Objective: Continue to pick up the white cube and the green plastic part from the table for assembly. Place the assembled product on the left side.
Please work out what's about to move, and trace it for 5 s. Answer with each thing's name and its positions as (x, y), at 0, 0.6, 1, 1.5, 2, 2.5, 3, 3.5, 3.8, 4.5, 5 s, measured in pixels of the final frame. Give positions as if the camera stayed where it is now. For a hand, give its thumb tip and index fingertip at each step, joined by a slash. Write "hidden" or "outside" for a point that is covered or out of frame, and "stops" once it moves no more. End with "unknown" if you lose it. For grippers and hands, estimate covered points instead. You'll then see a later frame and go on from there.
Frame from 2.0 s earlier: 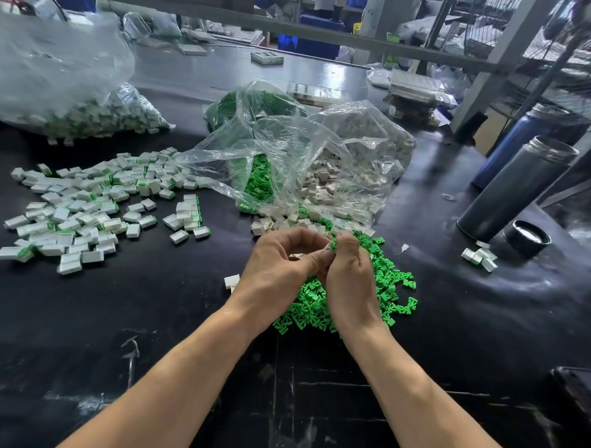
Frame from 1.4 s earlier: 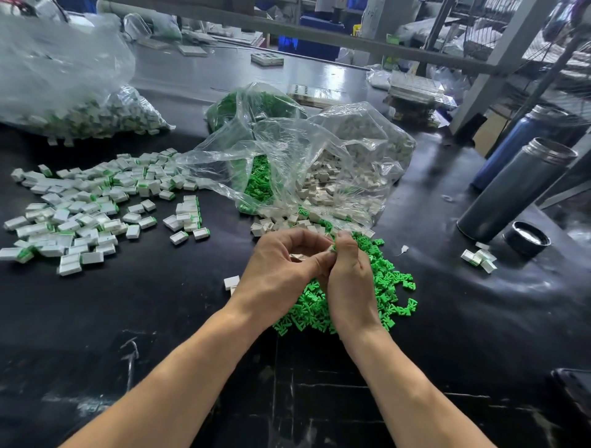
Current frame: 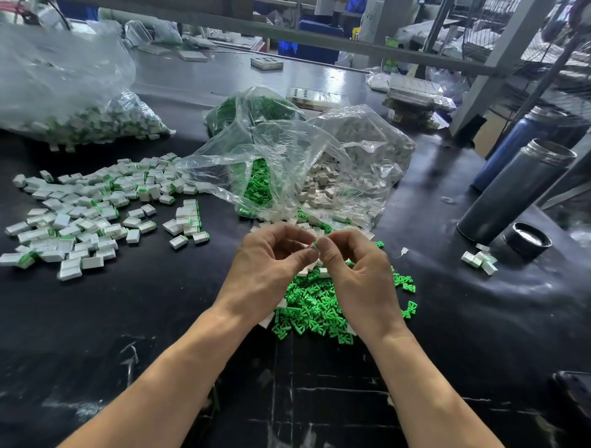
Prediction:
white cube with green insert: (313, 246) hidden hidden hidden (208, 240) stops
white plastic cube: hidden (258, 261) (258, 261) (259, 256) (295, 238) (304, 248) (306, 249) stops
left hand: (318, 253)/(314, 243) (224, 238)/(224, 240) (258, 252)/(257, 247) (267, 255)/(260, 254) (297, 245)/(296, 236) (313, 257)/(315, 242) (322, 258)/(313, 253) (313, 261)/(315, 259) (315, 258)/(315, 255) (307, 260)/(312, 257) (308, 258)/(312, 255)
right hand: (320, 239)/(319, 246) (327, 249)/(329, 259) (317, 276)/(314, 270) (306, 278)/(310, 273) (323, 251)/(323, 246) (324, 246)/(320, 242) (330, 243)/(323, 241) (322, 248)/(323, 250) (316, 252)/(318, 249) (318, 254)/(317, 251) (318, 257)/(313, 255)

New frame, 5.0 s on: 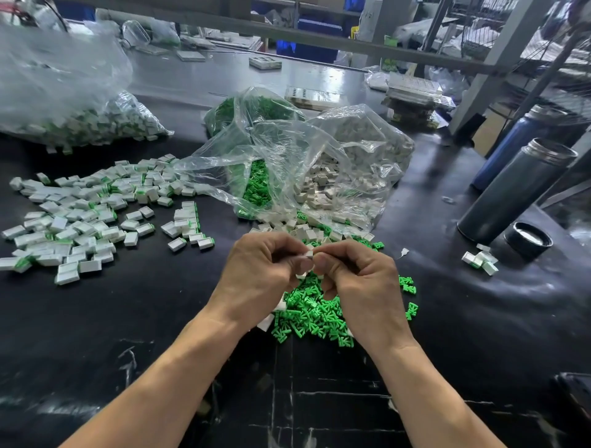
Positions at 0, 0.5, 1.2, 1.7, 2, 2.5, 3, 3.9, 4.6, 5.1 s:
white plastic cube: (307, 254) (327, 258) (330, 256) (328, 252) (326, 251) (312, 246) (296, 251) hidden (199, 245) (199, 245)
small green plastic clip: (312, 253) (333, 257) (335, 253) (327, 250) (322, 248) (315, 245) hidden hidden (204, 248) (204, 248)
white plastic cube: hidden hidden hidden hidden hidden hidden hidden (272, 259) (272, 260) (277, 235)
left hand: (307, 261)/(312, 257) (333, 265)/(331, 260) (335, 261)/(332, 254) (333, 256)/(333, 252) (331, 256)/(331, 252) (318, 253)/(316, 248) (309, 257)/(304, 248) (266, 251)/(264, 251) (277, 264)/(269, 259) (283, 244)/(277, 229)
right hand: (317, 259)/(313, 257) (337, 230)/(309, 274) (342, 232)/(299, 250) (342, 233)/(301, 249) (339, 230)/(299, 251) (317, 240)/(316, 243) (323, 242)/(322, 249) (322, 258)/(325, 264) (304, 286)/(306, 277) (300, 284)/(302, 280)

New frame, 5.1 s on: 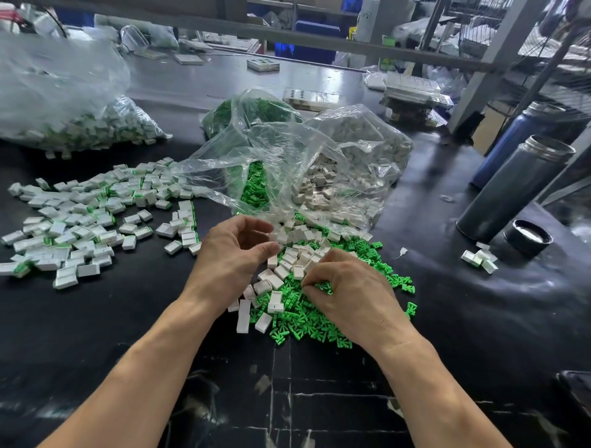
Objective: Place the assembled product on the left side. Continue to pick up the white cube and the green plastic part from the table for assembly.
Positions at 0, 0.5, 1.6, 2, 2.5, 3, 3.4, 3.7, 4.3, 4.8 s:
white plastic cube: (274, 236) (296, 249) (301, 249) (304, 252) (307, 254) (305, 262) (305, 267) (304, 250) (325, 256) (324, 251)
small green plastic clip: hidden (313, 246) (312, 246) (310, 250) (312, 247) (309, 260) (310, 253) (311, 248) (332, 252) hidden
left hand: (280, 246)/(274, 230) (304, 260)/(303, 244) (307, 257)/(308, 244) (303, 252)/(310, 247) (308, 260)/(310, 253) (300, 269)/(309, 260) (301, 274)/(312, 265) (302, 258)/(307, 252) (329, 261)/(331, 257) (328, 255)/(329, 255)
right hand: (298, 285)/(300, 282) (318, 248)/(317, 240) (317, 254)/(317, 243) (313, 256)/(312, 246) (313, 255)/(315, 251) (307, 265)/(307, 260) (308, 270)/(307, 271) (319, 246)/(309, 245) (339, 231)/(310, 273) (342, 236)/(306, 257)

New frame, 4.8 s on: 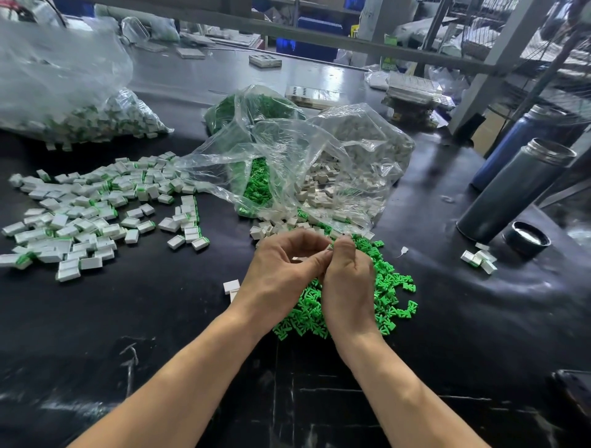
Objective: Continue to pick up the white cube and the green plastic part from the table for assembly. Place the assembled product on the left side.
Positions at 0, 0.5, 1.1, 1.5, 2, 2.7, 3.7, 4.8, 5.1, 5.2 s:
white plastic cube: (329, 248) (328, 247) (312, 246) (313, 251) (221, 236) (200, 243) stops
small green plastic clip: hidden hidden (316, 244) (319, 249) (224, 235) hidden hidden (208, 242) stops
white plastic cube: hidden hidden hidden hidden hidden (265, 243) (272, 234) (310, 246) stops
small green plastic clip: hidden hidden hidden hidden hidden hidden (291, 293) (319, 243) stops
left hand: (333, 253)/(333, 252) (333, 251)/(332, 251) (318, 252)/(316, 247) (324, 255)/(318, 248) (223, 234)/(220, 227) (267, 244)/(274, 229) (279, 235)/(278, 231) (309, 254)/(321, 242) (310, 253)/(317, 242) (312, 253)/(315, 248)
right hand: (346, 234)/(310, 254) (345, 235)/(311, 257) (319, 240)/(318, 245) (323, 239)/(320, 248) (331, 238)/(330, 246) (322, 249)/(321, 254) (288, 291)/(289, 287) (320, 247)/(321, 236) (317, 251)/(319, 240) (318, 252)/(317, 240)

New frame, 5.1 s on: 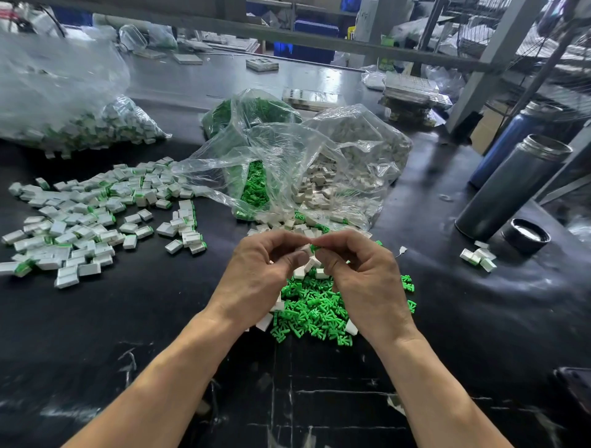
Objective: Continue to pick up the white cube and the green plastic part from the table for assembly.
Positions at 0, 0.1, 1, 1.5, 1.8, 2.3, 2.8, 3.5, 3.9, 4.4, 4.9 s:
white plastic cube: (306, 248) (306, 249) (306, 255) (306, 262) (303, 246) (326, 256) (326, 252) (327, 250) (318, 243) (309, 244) (308, 250)
small green plastic clip: (313, 248) (312, 248) (312, 252) (312, 248) (312, 246) (332, 254) (329, 250) (325, 246) (322, 243) (312, 243) (317, 247)
left hand: (306, 254)/(313, 243) (308, 254)/(311, 249) (307, 264)/(309, 255) (302, 267)/(309, 260) (309, 251)/(308, 251) (328, 260)/(329, 257) (327, 258)/(329, 256) (334, 256)/(332, 257) (323, 251)/(320, 249) (313, 250)/(310, 247) (318, 259)/(315, 249)
right hand: (314, 252)/(315, 241) (314, 253)/(313, 241) (314, 259)/(313, 254) (313, 265)/(310, 266) (327, 236)/(313, 253) (337, 225)/(320, 276) (333, 228)/(300, 255) (336, 232)/(299, 252) (341, 222)/(305, 264) (316, 241)/(316, 245) (319, 244)/(320, 256)

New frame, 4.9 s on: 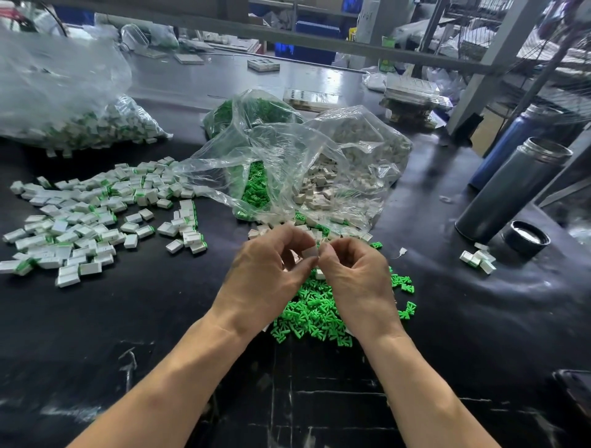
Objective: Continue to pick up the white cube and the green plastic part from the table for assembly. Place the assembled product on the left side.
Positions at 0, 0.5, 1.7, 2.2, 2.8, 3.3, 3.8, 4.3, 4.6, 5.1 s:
white plastic cube: (309, 251) (213, 249) (199, 251) stops
small green plastic clip: (318, 248) hidden (205, 250) stops
white plastic cube: hidden (274, 260) (282, 265) (297, 254) (305, 253) (305, 253) (305, 257) (305, 257) (302, 253) (320, 258)
small green plastic clip: hidden hidden (302, 271) (321, 239) (312, 245) (311, 248) (307, 258) (308, 254) (308, 252) (325, 255)
left hand: (319, 260)/(315, 250) (214, 243)/(211, 238) (290, 264)/(281, 260) (307, 260)/(301, 253) (312, 261)/(308, 254) (310, 261)/(311, 257) (303, 266)/(308, 260) (300, 262)/(306, 261) (301, 258)/(306, 252) (323, 263)/(321, 262)
right hand: (320, 245)/(320, 256) (319, 249)/(321, 261) (301, 274)/(305, 268) (322, 243)/(324, 239) (317, 246)/(318, 245) (313, 248)/(316, 246) (308, 259)/(311, 259) (309, 260)/(309, 259) (312, 250)/(309, 255) (332, 229)/(305, 277)

